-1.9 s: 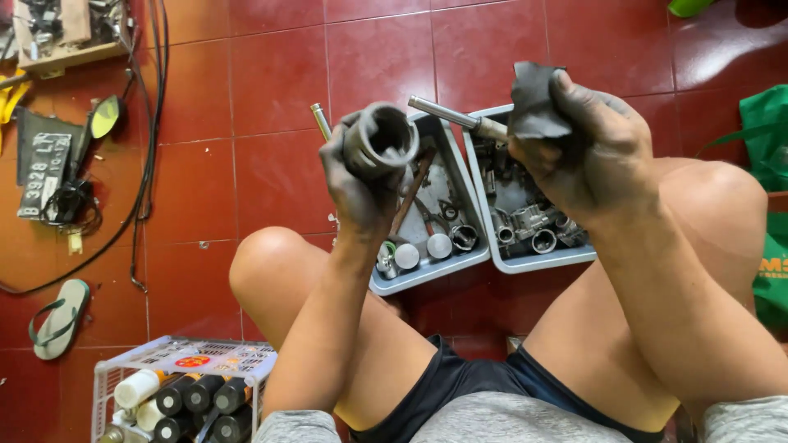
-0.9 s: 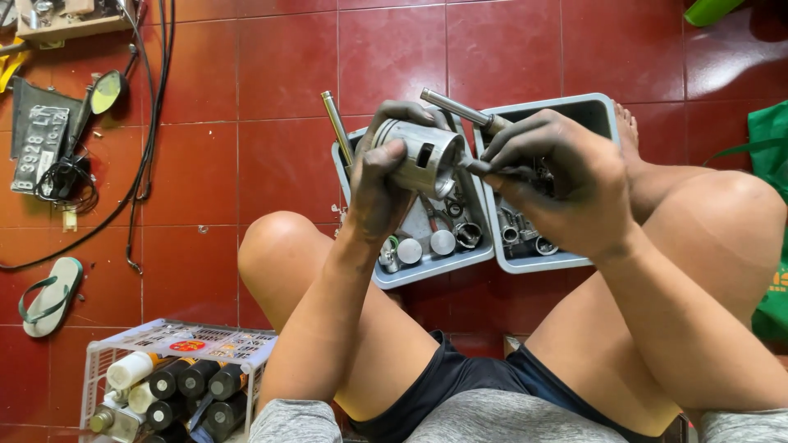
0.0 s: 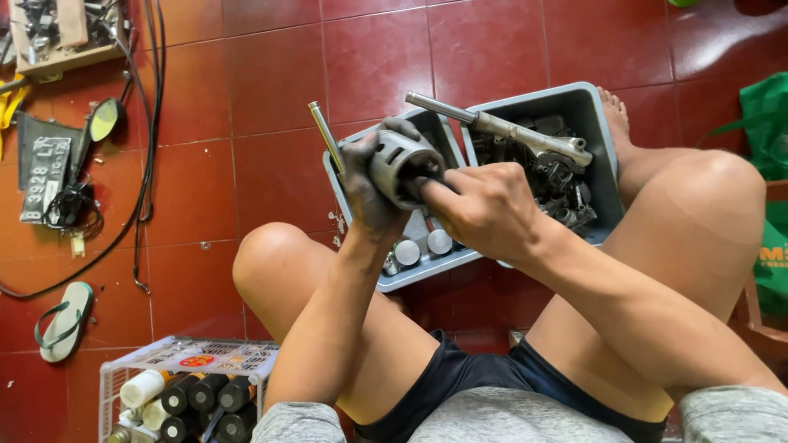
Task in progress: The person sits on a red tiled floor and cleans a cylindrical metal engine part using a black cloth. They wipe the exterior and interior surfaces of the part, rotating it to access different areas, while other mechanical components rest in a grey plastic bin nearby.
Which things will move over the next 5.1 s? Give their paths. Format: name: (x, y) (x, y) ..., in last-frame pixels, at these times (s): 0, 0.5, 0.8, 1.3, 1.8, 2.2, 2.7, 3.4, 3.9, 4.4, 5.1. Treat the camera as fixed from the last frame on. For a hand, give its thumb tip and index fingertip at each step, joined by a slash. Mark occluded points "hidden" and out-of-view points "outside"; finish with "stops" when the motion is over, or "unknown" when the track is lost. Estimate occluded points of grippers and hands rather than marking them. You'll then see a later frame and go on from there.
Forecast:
silver metal piston: (405, 167) (406, 167) (413, 164) (392, 152) (393, 134) (404, 157) (404, 165) (414, 155) (408, 166) (406, 165) (414, 170)
dark grey abrasive cloth: (419, 187) (417, 186) (424, 182) (440, 173) (478, 112) (475, 126) (488, 120) (422, 174) (428, 185) (419, 185) hidden
left hand: (368, 139)/(398, 133) (366, 134)/(403, 134) (374, 134)/(408, 130) (353, 127)/(399, 146) (346, 116)/(381, 138) (369, 136)/(400, 114) (371, 150)/(401, 127) (379, 140)/(408, 121) (372, 144)/(402, 131) (371, 145)/(399, 132) (383, 151)/(411, 138)
right hand: (431, 183)/(440, 199) (433, 186)/(434, 195) (439, 183)/(441, 196) (443, 197)/(423, 183) (491, 102)/(474, 106) (471, 149)/(480, 109) (507, 122)/(505, 94) (444, 183)/(421, 169) (434, 206)/(434, 189) (409, 218)/(412, 186) (423, 199)/(428, 204)

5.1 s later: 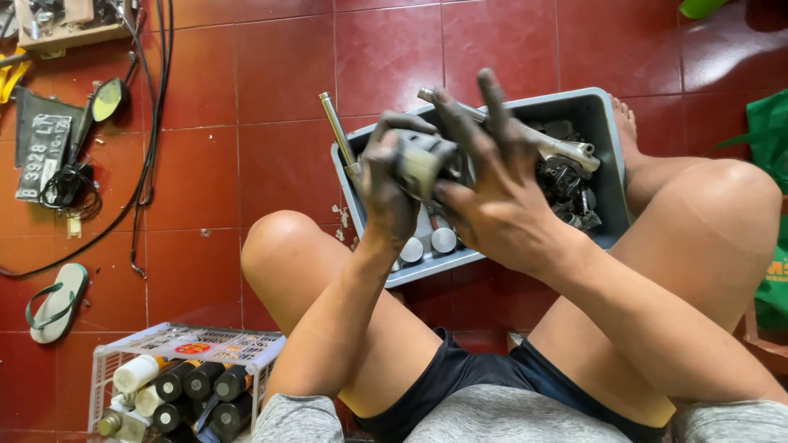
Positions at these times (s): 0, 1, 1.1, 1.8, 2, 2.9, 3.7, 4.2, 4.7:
silver metal piston: (425, 164) (416, 161) (405, 154) (423, 165) (413, 172) (416, 143) (417, 167) (419, 169) (400, 140)
dark grey abrasive cloth: hidden (439, 180) (422, 171) hidden hidden (515, 93) (430, 184) (454, 155) (485, 117)
left hand: (394, 143)/(423, 130) (373, 136)/(410, 124) (371, 136)/(410, 128) (395, 129)/(421, 138) (392, 132)/(425, 133) (380, 126)/(412, 111) (393, 147)/(405, 133) (393, 139)/(414, 131) (366, 131)/(382, 103)
right hand: (432, 193)/(438, 199) (412, 187)/(431, 161) (410, 180)/(411, 164) (445, 189)/(449, 176) (438, 171)/(435, 181) (540, 94)/(508, 79) (453, 192)/(448, 182) (424, 187)/(429, 187) (481, 133)/(472, 118)

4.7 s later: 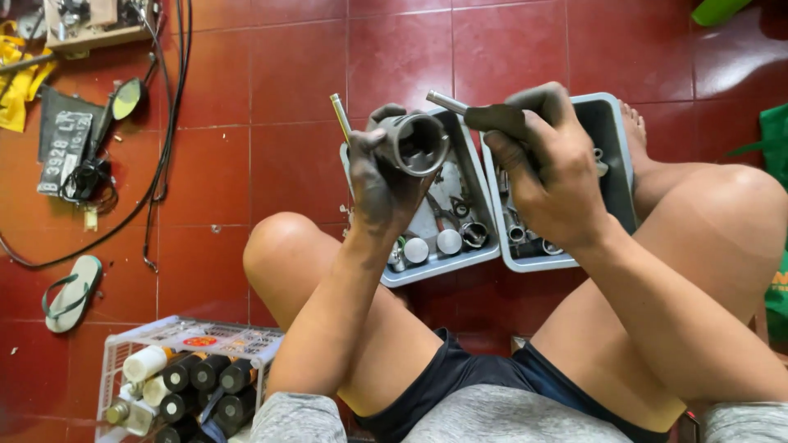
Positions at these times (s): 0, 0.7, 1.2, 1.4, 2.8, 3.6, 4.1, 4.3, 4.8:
silver metal piston: (411, 143) (420, 168) (425, 168) (422, 166) (434, 166) (410, 155) (429, 136) (446, 147) (417, 145)
dark grey abrasive cloth: (496, 121) (427, 201) (502, 130) (445, 178) (462, 186) (448, 159) (565, 66) (473, 133) (457, 142)
left hand: (378, 134)/(394, 107) (391, 139)/(400, 130) (399, 139)/(416, 127) (394, 139)/(413, 129) (386, 133)/(404, 127) (369, 150)/(384, 127) (387, 120)/(408, 106) (409, 121)/(450, 116) (386, 124)/(413, 117)
right hand: (492, 136)/(484, 122) (430, 216)/(417, 188) (500, 150)/(516, 128) (463, 193)/(466, 178) (442, 198)/(445, 184) (434, 183)/(413, 183) (562, 85)/(567, 59) (482, 154)/(459, 116) (455, 210)/(422, 195)

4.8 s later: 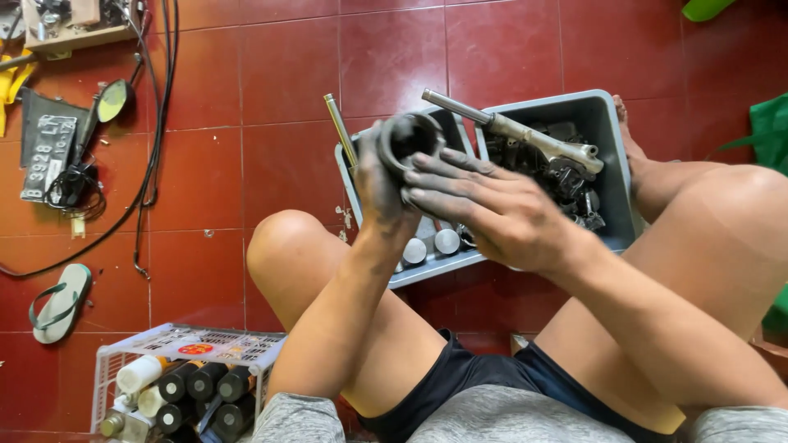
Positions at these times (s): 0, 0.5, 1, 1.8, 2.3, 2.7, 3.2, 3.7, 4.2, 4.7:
silver metal piston: (410, 145) (419, 155) (416, 161) (429, 153) (433, 146) (401, 149) (425, 157) (413, 153) (412, 157) (429, 164)
dark grey abrasive cloth: (450, 143) (434, 152) (428, 154) (472, 183) (480, 179) (553, 126) (439, 179) (429, 174) (426, 171) (435, 177)
left hand: (378, 124)/(405, 117) (394, 118)/(418, 122) (403, 136)/(437, 131) (393, 157)/(411, 119) (410, 161)/(414, 122) (369, 144)/(383, 121) (387, 129)/(419, 126) (380, 126)/(410, 120) (371, 129)/(406, 125) (399, 136)/(433, 134)
right hand: (449, 210)/(415, 196) (448, 180)/(412, 173) (460, 204)/(425, 205) (480, 167)/(468, 161) (498, 164)/(491, 167) (596, 124)/(581, 80) (467, 175)/(449, 167) (452, 193)/(441, 180) (445, 195)/(423, 170) (442, 199)/(427, 186)

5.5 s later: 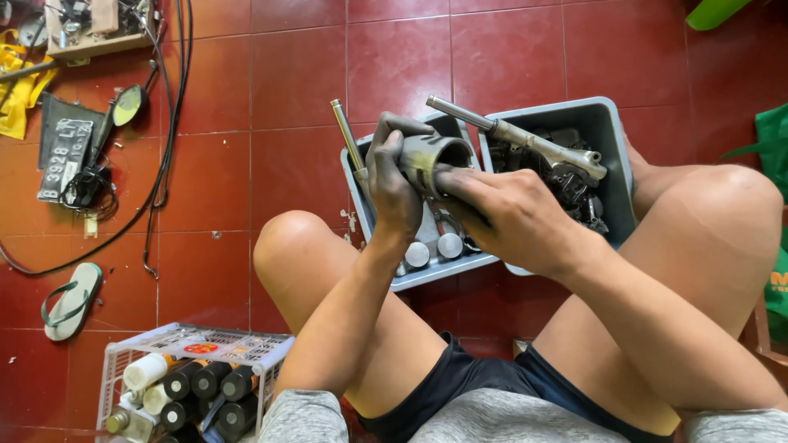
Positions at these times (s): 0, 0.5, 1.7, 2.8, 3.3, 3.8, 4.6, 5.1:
silver metal piston: (433, 164) (427, 158) (423, 159) (435, 155) (436, 146) (429, 158) (445, 174) (435, 145)
dark grey abrasive cloth: (445, 178) (440, 180) (441, 180) (526, 110) (518, 111) (450, 170) (499, 164) (554, 90)
left hand: (398, 135)/(433, 132) (384, 134)/(414, 129) (392, 138)/(420, 132) (402, 121)/(434, 118) (398, 119)/(439, 136) (401, 131)/(421, 132) (460, 192)/(441, 153) (393, 124)/(441, 137)
right hand: (449, 194)/(437, 188) (453, 186)/(442, 185) (478, 179)/(447, 186) (534, 126)/(565, 67) (524, 131)/(519, 107) (474, 191)/(446, 175) (514, 150)/(499, 131) (556, 107)/(568, 71)

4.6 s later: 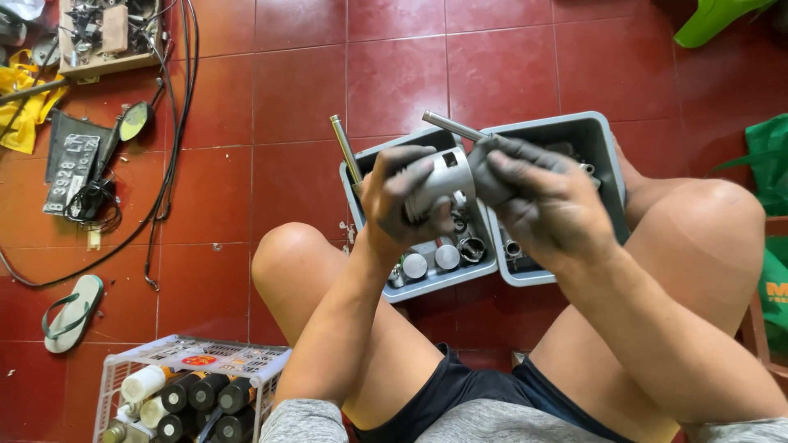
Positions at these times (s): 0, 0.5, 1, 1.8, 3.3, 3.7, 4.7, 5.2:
silver metal piston: (438, 182) (429, 155) (421, 168) (421, 173) (408, 173) (417, 175) (405, 180) (411, 181)
dark grey abrasive cloth: (491, 172) (541, 102) (441, 173) (442, 171) (444, 199) (443, 186) (438, 194) (503, 164)
left hand: (453, 200)/(434, 162) (388, 135)/(434, 147) (382, 137)/(412, 142) (393, 135)/(413, 166) (376, 149)/(403, 139) (399, 148)/(415, 146) (379, 157)/(402, 149) (406, 193)/(402, 152)
right hand: (505, 159)/(490, 141) (543, 117)/(553, 83) (465, 182)/(439, 162) (459, 175)/(459, 177) (468, 201)/(439, 182) (436, 194)/(445, 205) (431, 214)/(425, 214) (511, 175)/(505, 167)

